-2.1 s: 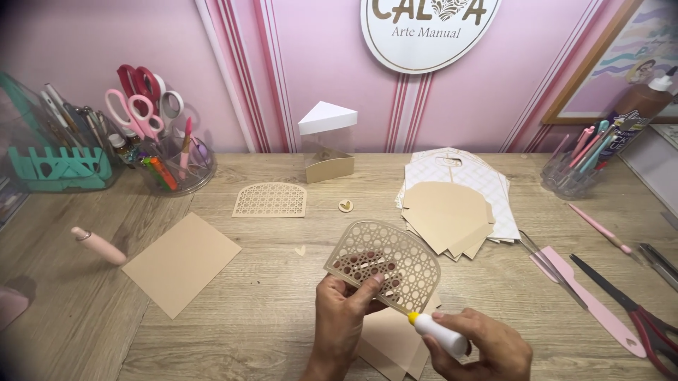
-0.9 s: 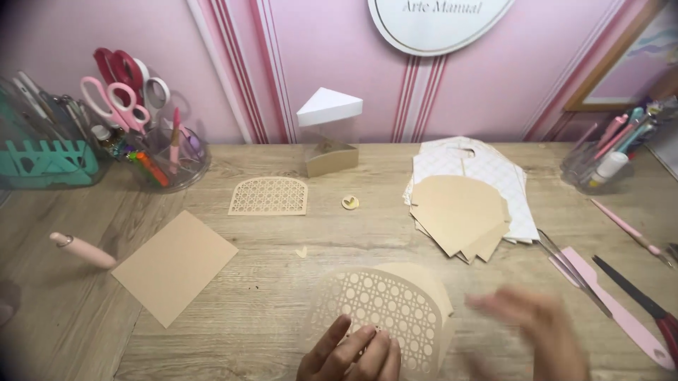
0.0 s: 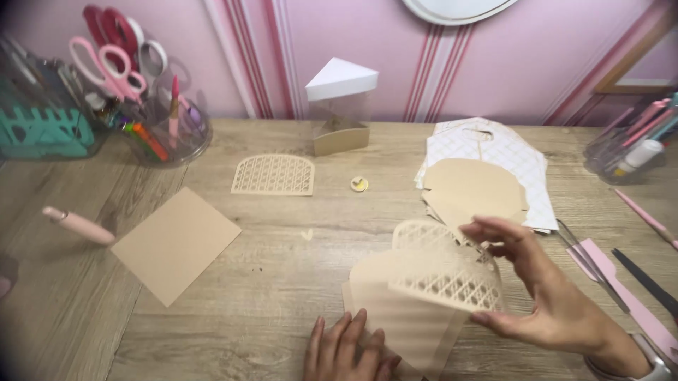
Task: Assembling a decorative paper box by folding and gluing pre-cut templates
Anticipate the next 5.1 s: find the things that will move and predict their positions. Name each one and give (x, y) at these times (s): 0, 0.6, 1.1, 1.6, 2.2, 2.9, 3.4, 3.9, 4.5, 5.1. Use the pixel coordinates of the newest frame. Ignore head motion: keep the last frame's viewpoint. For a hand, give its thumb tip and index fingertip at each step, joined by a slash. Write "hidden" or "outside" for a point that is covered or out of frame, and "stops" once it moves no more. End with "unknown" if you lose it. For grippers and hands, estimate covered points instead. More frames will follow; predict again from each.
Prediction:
tan lattice paper panel: (445, 270) (408, 300) (405, 300) (405, 299) (405, 296) (403, 299) stops
tan cardstock box template: (403, 315) (404, 343) stops
left hand: (395, 353)/(380, 334) (385, 370)/(349, 324) (386, 368)/(354, 344) (383, 370)/(359, 335) (381, 375)/(354, 341) (380, 372)/(365, 327) (381, 372)/(366, 329) (385, 371)/(370, 328) (382, 371)/(368, 327) (382, 363)/(368, 326)
right hand: (476, 320)/(478, 218) (433, 343)/(420, 263) (427, 340)/(414, 264) (427, 337)/(412, 264) (430, 307)/(417, 258) (427, 314)/(416, 264) (425, 317)/(416, 266) (427, 320)/(417, 267) (427, 320)/(417, 268) (431, 326)/(416, 281)

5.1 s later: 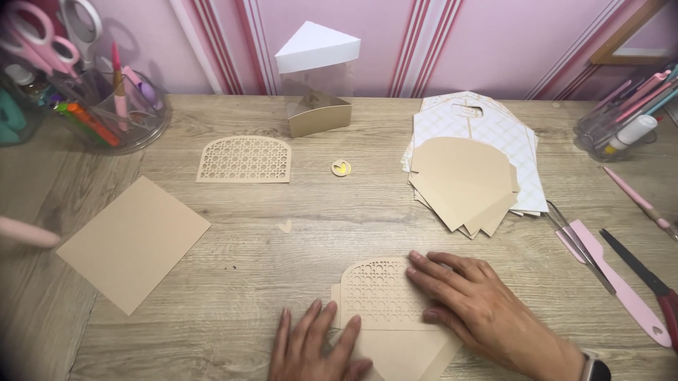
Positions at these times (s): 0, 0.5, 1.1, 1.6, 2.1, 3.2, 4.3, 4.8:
tan lattice paper panel: (392, 293) (395, 302) (395, 302) (395, 302) (395, 302) (405, 304) (434, 288) (428, 286)
tan cardstock box template: (394, 331) (394, 331) (394, 331) (394, 331) (394, 331) (405, 339) (433, 325) (431, 340)
left hand: (372, 357)/(356, 318) (377, 319)/(390, 277) (359, 338)/(380, 308) (363, 372)/(369, 339) (352, 315)/(375, 282) (376, 351)/(330, 285) (357, 300)/(339, 253) (360, 292)/(377, 264)
right hand: (423, 316)/(407, 270) (410, 328)/(392, 275) (446, 349)/(430, 316) outside/(444, 327) (431, 328)/(410, 294) (439, 352)/(476, 281) (489, 292)/(497, 254) (484, 276)/(473, 255)

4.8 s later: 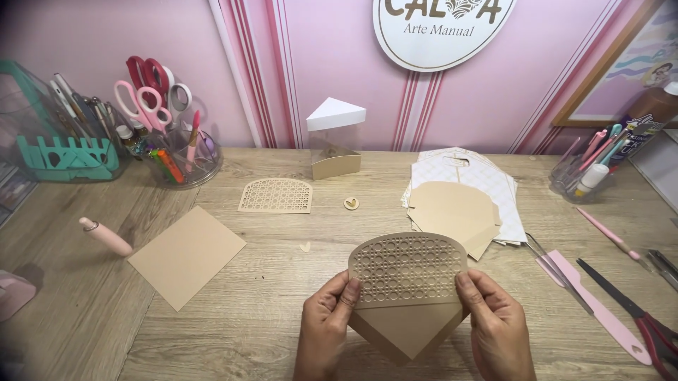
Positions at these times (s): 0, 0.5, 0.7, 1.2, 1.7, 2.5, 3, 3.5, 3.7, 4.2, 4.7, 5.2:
tan lattice paper panel: (408, 271) (404, 304) (399, 321) (395, 304) (395, 304) (395, 304) (395, 304) (386, 318) (389, 330) (388, 342) (414, 352) (410, 364)
tan cardstock box template: (408, 305) (418, 328) (421, 337) (412, 313) (412, 313) (412, 313) (412, 313) (406, 332) (407, 348) (415, 358) (435, 360) (429, 367)
left hand: (360, 279)/(373, 264) (366, 332)/(348, 295) (383, 370)/(382, 371) (401, 372)/(397, 363) (405, 380)/(392, 364) (405, 376)/(386, 356) outside/(391, 368) (329, 355)/(330, 342) (354, 323)/(346, 279) (374, 341)/(361, 284) (385, 335)/(393, 284) (381, 335)/(391, 314)
right hand: (461, 280)/(454, 266) (441, 298)/(444, 267) (426, 299)/(430, 273) (401, 345)/(383, 291) (421, 375)/(397, 339) (394, 344)/(384, 283) (433, 359)/(436, 294) (410, 365)/(421, 298) (420, 362)/(442, 286) outside/(460, 310) (451, 332)/(447, 298) (440, 357)/(441, 315)

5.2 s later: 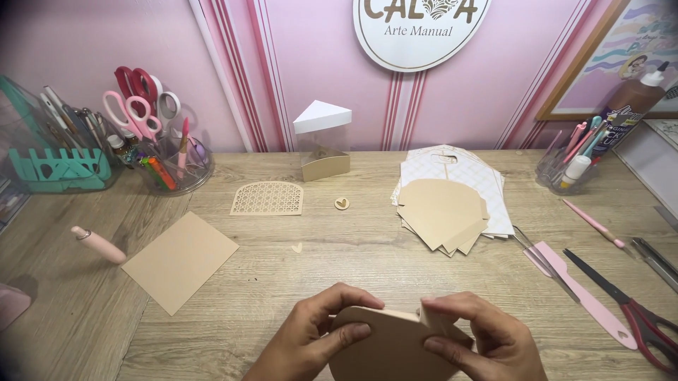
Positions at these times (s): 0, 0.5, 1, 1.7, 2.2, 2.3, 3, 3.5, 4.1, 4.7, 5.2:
tan lattice paper panel: (387, 347) (369, 340) hidden hidden hidden hidden hidden hidden hidden hidden hidden
tan cardstock box template: (397, 345) (386, 349) (422, 344) (409, 327) (394, 305) (393, 289) (388, 307) (390, 306) (386, 294) stops
left hand: (369, 327)/(379, 307) (379, 330)/(385, 308) (396, 376)/(393, 358) (387, 378)/outside (345, 316)/(335, 277) (383, 353)/(356, 295) (382, 374)/(367, 305) (386, 349)/(378, 308) (369, 342)/(351, 293) (361, 346)/(336, 287) (360, 343)/(350, 295)
right hand: (428, 347)/(428, 306) (398, 363)/(396, 346) (402, 371)/(398, 358) (453, 337)/(431, 287) (450, 328)/(443, 316) (452, 328)/(448, 315) (438, 299)/(429, 256) (419, 301)/(409, 280) (427, 297)/(421, 265) (439, 301)/(426, 269) (444, 287)/(436, 269)

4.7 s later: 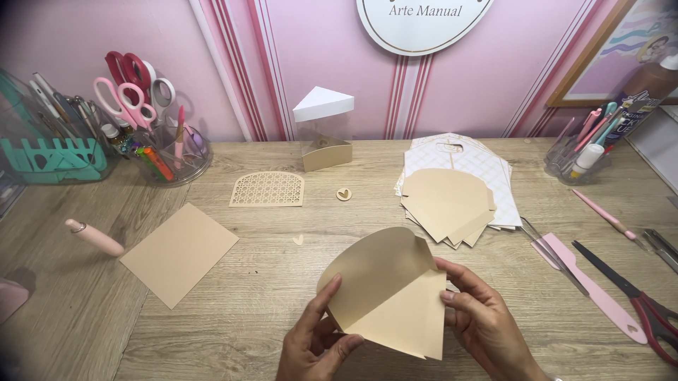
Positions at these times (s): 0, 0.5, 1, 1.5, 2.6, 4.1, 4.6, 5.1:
small white glue bottle with yellow tip: (587, 160) (587, 160) (587, 160) (587, 160) (587, 160) (469, 320) (446, 322) (442, 319)
tan cardstock box template: (388, 296) (396, 295) (402, 301) (385, 303) (384, 294) (367, 314) stops
left hand: (363, 340)/(338, 280) (363, 337)/(352, 289) (355, 339)/(357, 293) (350, 335)/(346, 295) (349, 325)/(335, 285) (399, 351)/(388, 331) stops
right hand: (443, 294)/(430, 261) (449, 280)/(440, 261) (445, 278)/(439, 266) (441, 285)/(436, 269) (442, 285)/(433, 279) (467, 331)/(462, 315) (441, 336)/(443, 328) (440, 331)/(440, 323)

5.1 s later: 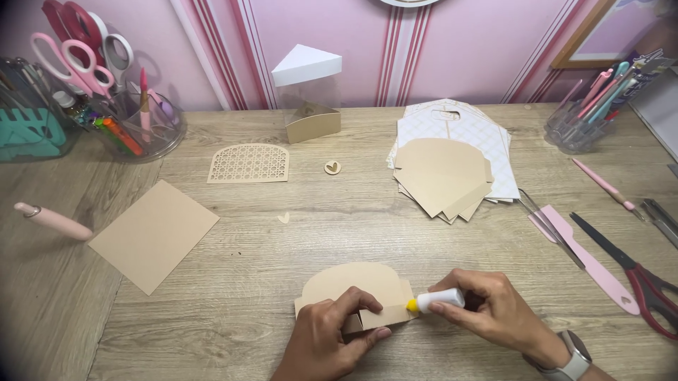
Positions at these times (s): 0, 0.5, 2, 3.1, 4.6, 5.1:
small white glue bottle with yellow tip: (436, 302) (437, 301) (525, 308) (404, 336) (598, 124) (603, 123)
tan cardstock box template: (355, 296) (355, 297) (350, 281) (350, 277) (350, 278) (368, 251)
left hand: (389, 335)/(375, 315) (389, 335)/(375, 315) (383, 308)/(367, 308) (394, 292)/(382, 305) (385, 305)/(371, 296) (383, 300)/(380, 292)
right hand: (433, 310)/(433, 302) (431, 309)/(432, 302) (523, 302)/(506, 283) (414, 338)/(416, 326) (571, 138)/(603, 128) (404, 338)/(428, 238)

